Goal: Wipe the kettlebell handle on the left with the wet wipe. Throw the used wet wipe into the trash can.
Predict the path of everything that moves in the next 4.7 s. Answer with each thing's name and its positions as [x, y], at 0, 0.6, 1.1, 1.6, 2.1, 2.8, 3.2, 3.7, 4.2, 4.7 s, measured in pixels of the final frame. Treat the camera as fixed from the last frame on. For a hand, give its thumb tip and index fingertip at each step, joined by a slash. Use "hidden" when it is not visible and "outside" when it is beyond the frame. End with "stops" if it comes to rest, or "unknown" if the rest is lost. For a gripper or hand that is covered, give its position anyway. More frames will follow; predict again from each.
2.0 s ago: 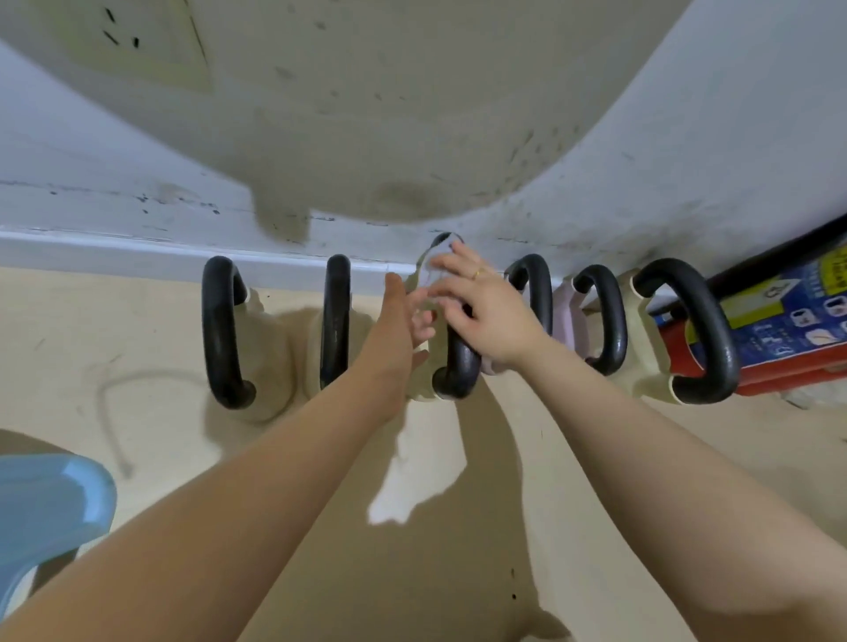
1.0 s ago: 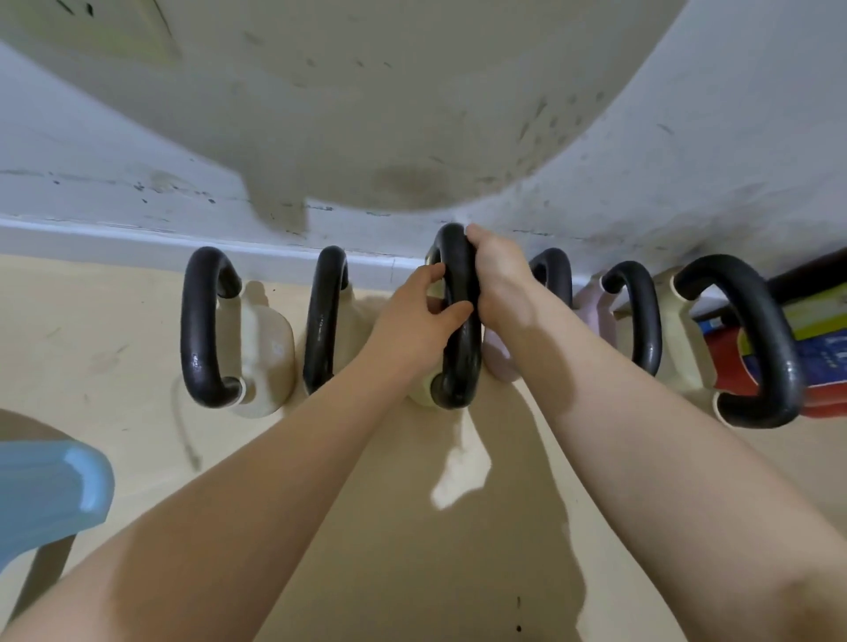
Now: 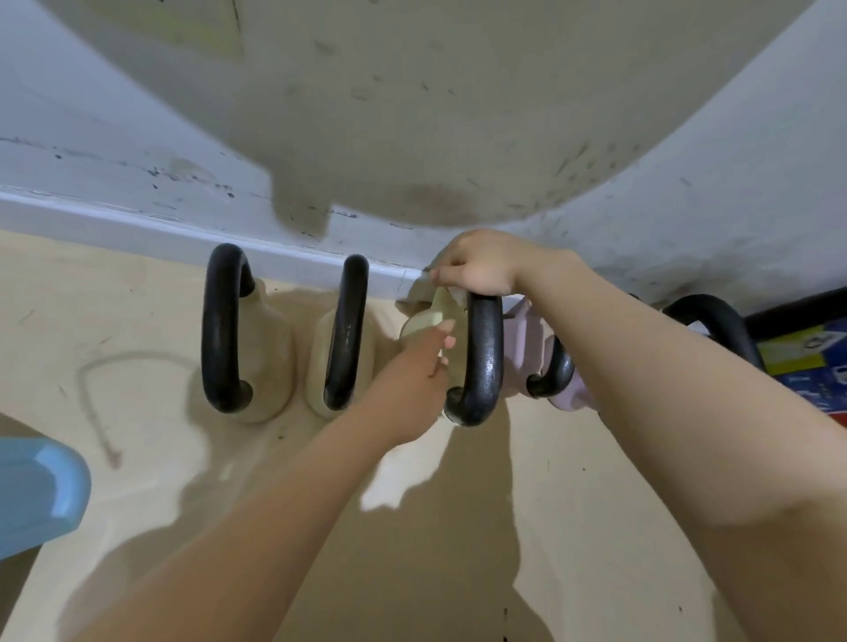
white wet wipe: hidden [473, 350] [512, 352] [498, 401] [447, 409] [439, 470] [739, 600] hidden hidden hidden
left hand: [441, 360]/[456, 320] [411, 331]/[445, 340] [432, 331]/[462, 346] [430, 340]/[447, 364] [398, 336]/[440, 356] [422, 379]/[452, 388] [717, 572]/[738, 576] unknown
right hand: [428, 273]/[440, 291] [455, 436]/[445, 400] [500, 360]/[469, 365] [486, 422]/[472, 390] [452, 446]/[442, 432] [475, 472]/[448, 450] [774, 610]/[749, 563] unknown

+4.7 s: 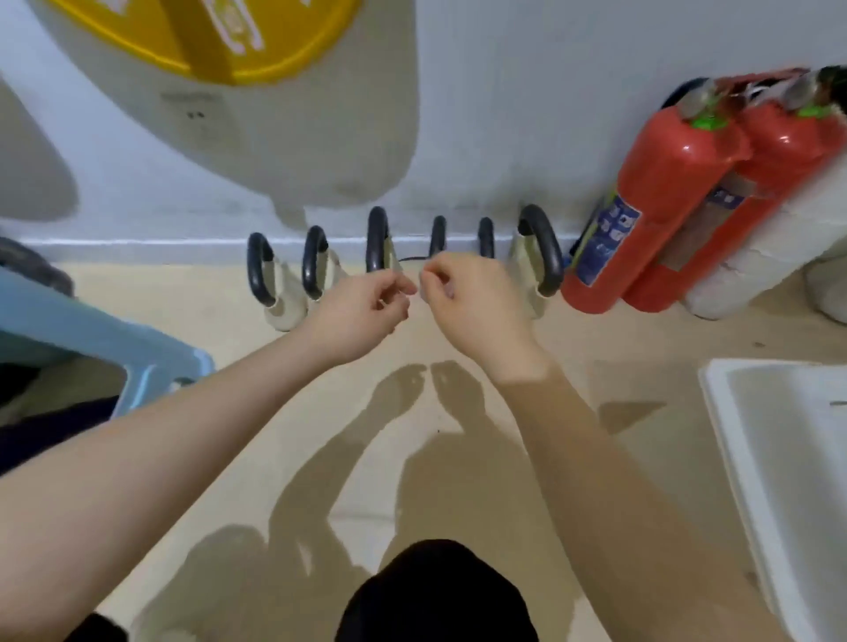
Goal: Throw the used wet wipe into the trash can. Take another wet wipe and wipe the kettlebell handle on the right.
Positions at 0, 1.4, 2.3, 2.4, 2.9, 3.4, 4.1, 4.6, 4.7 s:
white wet wipe: hidden outside [342, 296] [366, 285] [475, 269] [477, 251] [434, 272] [427, 251] [430, 248]
left hand: [409, 294]/[421, 293] outside [337, 273]/[336, 283] [368, 258]/[365, 269] [471, 265]/[474, 269] [424, 258]/[427, 257] [403, 249]/[427, 254] [400, 252]/[432, 260] [399, 251]/[432, 260]
right hand: [429, 266]/[421, 283] outside [347, 282]/[338, 278] [373, 268]/[364, 271] [474, 255]/[473, 258] [473, 251]/[472, 257] [435, 267]/[437, 260] [432, 243]/[434, 221] [432, 237]/[429, 228]

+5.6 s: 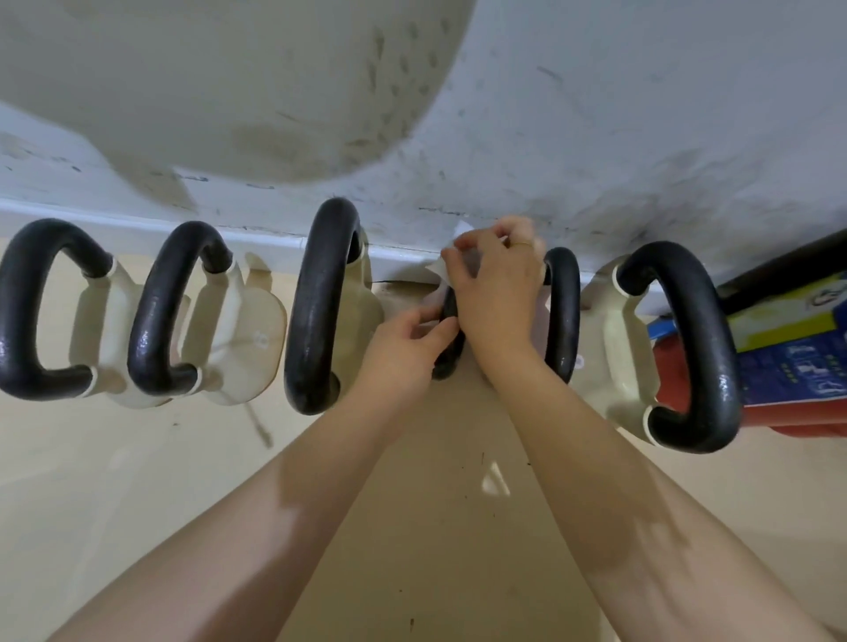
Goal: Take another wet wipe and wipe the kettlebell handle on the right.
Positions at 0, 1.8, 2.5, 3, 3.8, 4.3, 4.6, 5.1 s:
white wet wipe: [450, 262] [446, 337] [563, 460] [582, 368] [558, 381] [549, 337] [544, 313] [537, 278]
left hand: [458, 318]/[465, 305] [411, 357]/[431, 382] [534, 368]/[535, 339] [542, 355]/[571, 370] [544, 351]/[562, 345] [518, 328]/[561, 339] [507, 317]/[548, 328] [542, 323]/[556, 337]
right hand: [450, 246]/[459, 246] [412, 354]/[444, 305] [565, 454]/[542, 442] [547, 392]/[562, 336] [521, 411]/[573, 366] [546, 360]/[537, 343] [545, 357]/[539, 341] [546, 270]/[531, 259]

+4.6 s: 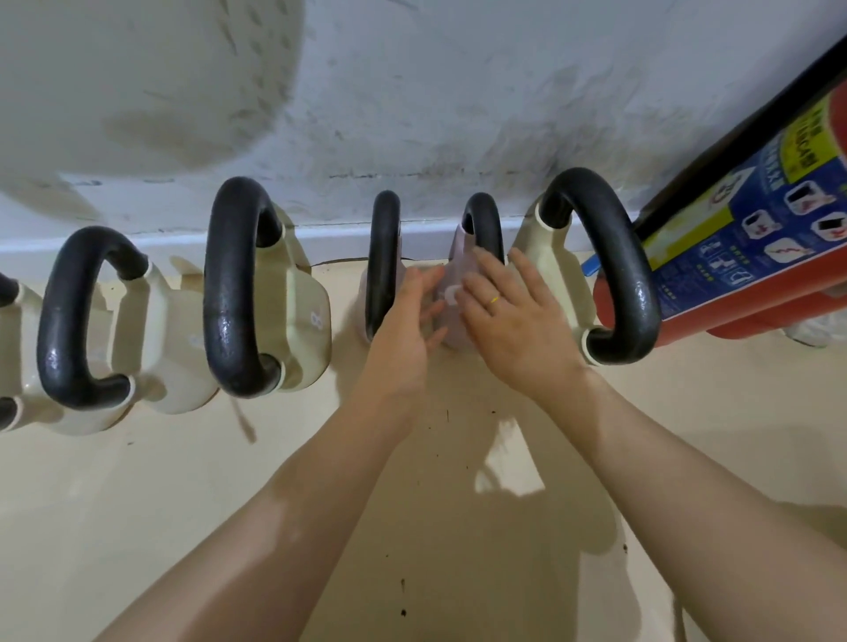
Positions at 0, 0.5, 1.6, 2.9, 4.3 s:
white wet wipe: [471, 260] [461, 228] [450, 243] [671, 278] [621, 286]
left hand: [422, 264]/[463, 267] [466, 268]/[485, 280] [494, 320]/[490, 298] [489, 283]/[491, 268] [593, 290]/[622, 301]
right hand: [478, 302]/[473, 290] [466, 217]/[453, 211] [470, 212]/[451, 239] [671, 307]/[641, 331] [611, 330]/[641, 278]

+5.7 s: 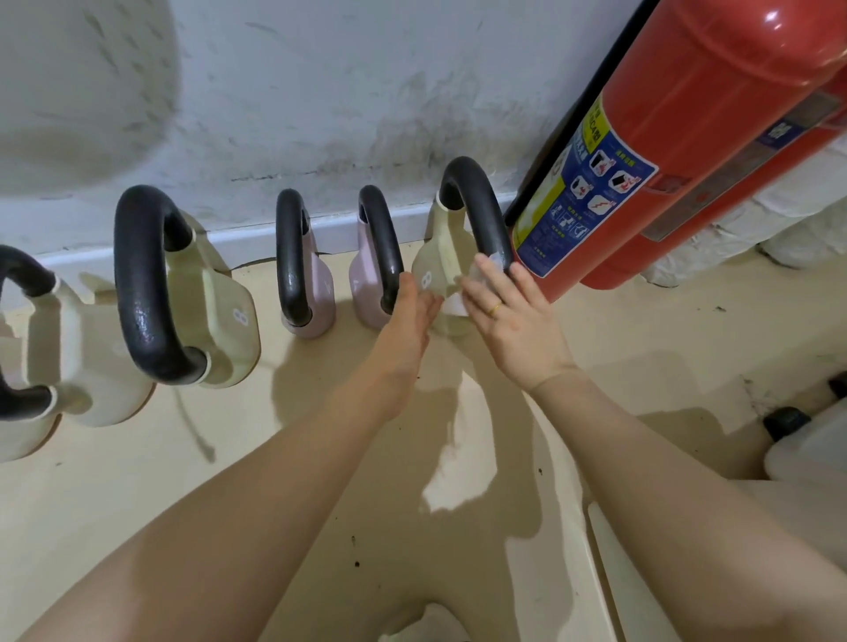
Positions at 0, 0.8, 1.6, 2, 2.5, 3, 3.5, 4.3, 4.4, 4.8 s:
white wet wipe: [463, 294] [496, 341] [503, 320] [520, 225] [546, 201] [510, 201] [475, 202] [451, 177] [446, 179] [431, 184]
left hand: [409, 273]/[435, 286] [485, 322]/[491, 327] [469, 268]/[472, 272] [498, 267]/[491, 247] [497, 274]/[487, 246] [497, 275]/[489, 254] [500, 280]/[493, 263] [506, 230]/[494, 219] [499, 238]/[489, 228] [474, 277]/[471, 245]
right hand: [485, 303]/[473, 292] [496, 330]/[500, 334] [535, 278]/[499, 280] [512, 205]/[499, 219] [548, 204]/[534, 230] [467, 221]/[486, 227] [460, 220]/[452, 213] [456, 179]/[439, 185] [454, 164]/[439, 193] [447, 136]/[428, 188]

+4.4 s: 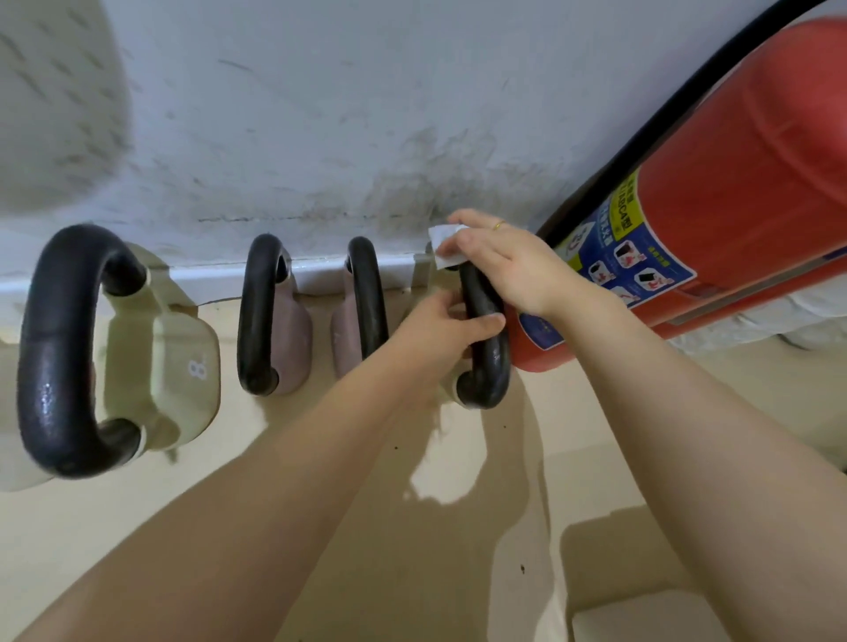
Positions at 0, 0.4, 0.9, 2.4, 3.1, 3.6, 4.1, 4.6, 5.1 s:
white wet wipe: [447, 244] [430, 248] [451, 233] [509, 316] [515, 337] hidden hidden hidden outside
left hand: [502, 322]/[492, 305] [469, 370]/[469, 324] [466, 355]/[470, 320] [449, 352]/[501, 350] [471, 328]/[490, 347] [508, 287]/[509, 306] [385, 300]/[418, 309] [158, 355]/[229, 376] [234, 509]/[244, 535]
right hand: [458, 231]/[439, 256] [453, 197]/[426, 251] [500, 221]/[439, 226] [490, 348]/[502, 305] [465, 364]/[493, 327] [479, 368]/[490, 340] [474, 336]/[460, 331] [301, 409]/[275, 396] [380, 636]/outside

